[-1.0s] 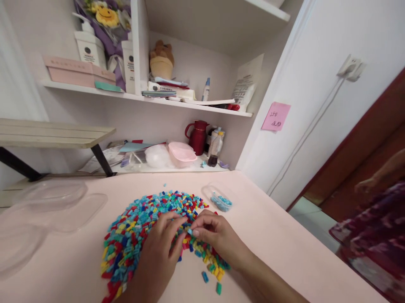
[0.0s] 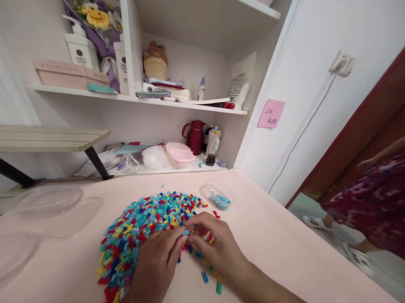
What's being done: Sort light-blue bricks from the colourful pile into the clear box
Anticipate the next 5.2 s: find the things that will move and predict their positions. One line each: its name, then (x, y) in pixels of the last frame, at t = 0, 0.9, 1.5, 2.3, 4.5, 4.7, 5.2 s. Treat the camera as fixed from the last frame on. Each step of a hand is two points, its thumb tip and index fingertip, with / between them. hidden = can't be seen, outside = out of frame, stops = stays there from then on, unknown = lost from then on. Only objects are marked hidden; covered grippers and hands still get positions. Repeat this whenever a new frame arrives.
small light-blue brick: (187, 232) (215, 195) hidden hidden hidden hidden hidden
pile of colourful bricks: (158, 224) (158, 224) (158, 224) (158, 224) (146, 241) (161, 234) (155, 234)
left hand: (183, 239)/(186, 232) (180, 245)/(185, 236) (189, 260)/(195, 254) (192, 258)/(201, 258) outside (122, 247)/(147, 232) (62, 213)/(85, 206)
right hand: (191, 237)/(185, 229) (219, 197)/(218, 197) (221, 196)/(228, 181) (226, 206)/(220, 195) (197, 235)/(182, 232) (171, 291)/(148, 277) outside

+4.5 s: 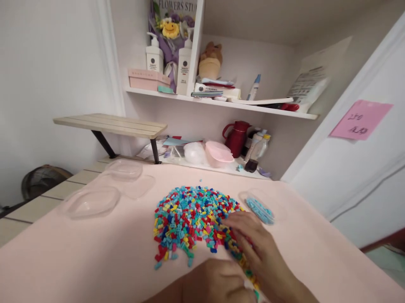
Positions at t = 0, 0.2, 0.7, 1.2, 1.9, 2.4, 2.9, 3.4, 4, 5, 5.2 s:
pile of colourful bricks: (195, 219) (208, 218) (201, 216) (204, 211) (206, 208) stops
left hand: outside (188, 215)/(204, 211) (144, 179)/(154, 178) (201, 208)/(204, 210) (209, 226)/(219, 221) (213, 222)/(219, 218) (210, 220)/(219, 218) (219, 226)/(223, 221) (220, 228)/(225, 223) (218, 225)/(220, 225) (218, 225)/(221, 224)
right hand: (239, 232)/(223, 224) (211, 268)/(193, 248) (157, 292)/(147, 282) (219, 228)/(212, 220) (234, 225)/(226, 219) (233, 227)/(223, 223) (222, 237)/(219, 234) (226, 224)/(225, 226) (229, 223)/(225, 223) (224, 226)/(221, 226) (224, 227)/(221, 227)

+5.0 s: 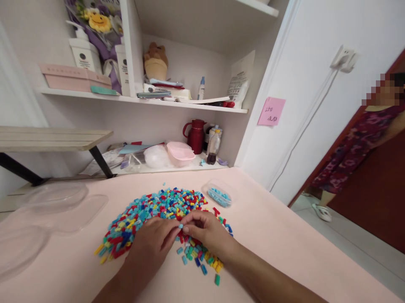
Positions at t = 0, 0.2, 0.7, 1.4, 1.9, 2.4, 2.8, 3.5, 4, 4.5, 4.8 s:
left hand: (177, 230)/(180, 228) (177, 230)/(180, 228) (177, 228)/(180, 221) (178, 228)/(180, 225) (178, 230)/(180, 227) (178, 230)/(180, 228) (177, 230)/(180, 228) (174, 227)/(179, 220) (170, 225)/(177, 219) stops
right hand: (181, 229)/(181, 229) (181, 231)/(181, 230) (181, 229)/(182, 231) (182, 226)/(181, 230) (181, 227)/(181, 231) (180, 227)/(181, 230) (180, 228)/(182, 231) (227, 185)/(227, 182) (186, 236)/(182, 240) (179, 253)/(178, 254) (181, 240)/(181, 244)

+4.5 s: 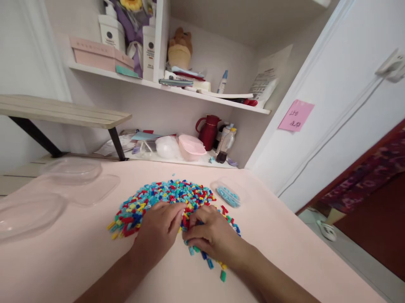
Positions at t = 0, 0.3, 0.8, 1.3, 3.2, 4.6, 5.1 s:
small light-blue brick: (185, 242) (185, 242) (188, 238) (187, 230) hidden hidden hidden
right hand: (187, 242)/(186, 243) (190, 230)/(190, 233) (188, 234)/(186, 236) (190, 231)/(188, 233) (191, 223)/(188, 221) (237, 188)/(229, 185) (194, 261)/(188, 248)

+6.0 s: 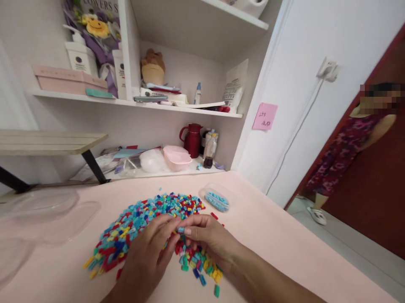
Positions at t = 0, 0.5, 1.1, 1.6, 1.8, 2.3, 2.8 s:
left hand: (174, 238)/(179, 221) (175, 239)/(181, 228) (176, 239)/(185, 227) (177, 239)/(178, 225) (176, 239)/(180, 228) (173, 237)/(177, 231) (174, 236)/(178, 233)
right hand: (183, 231)/(180, 229) (183, 227)/(179, 235) (179, 234)/(181, 233) (180, 231)/(183, 231) (179, 232)/(181, 233) (177, 239)/(179, 233) (178, 236)/(181, 232)

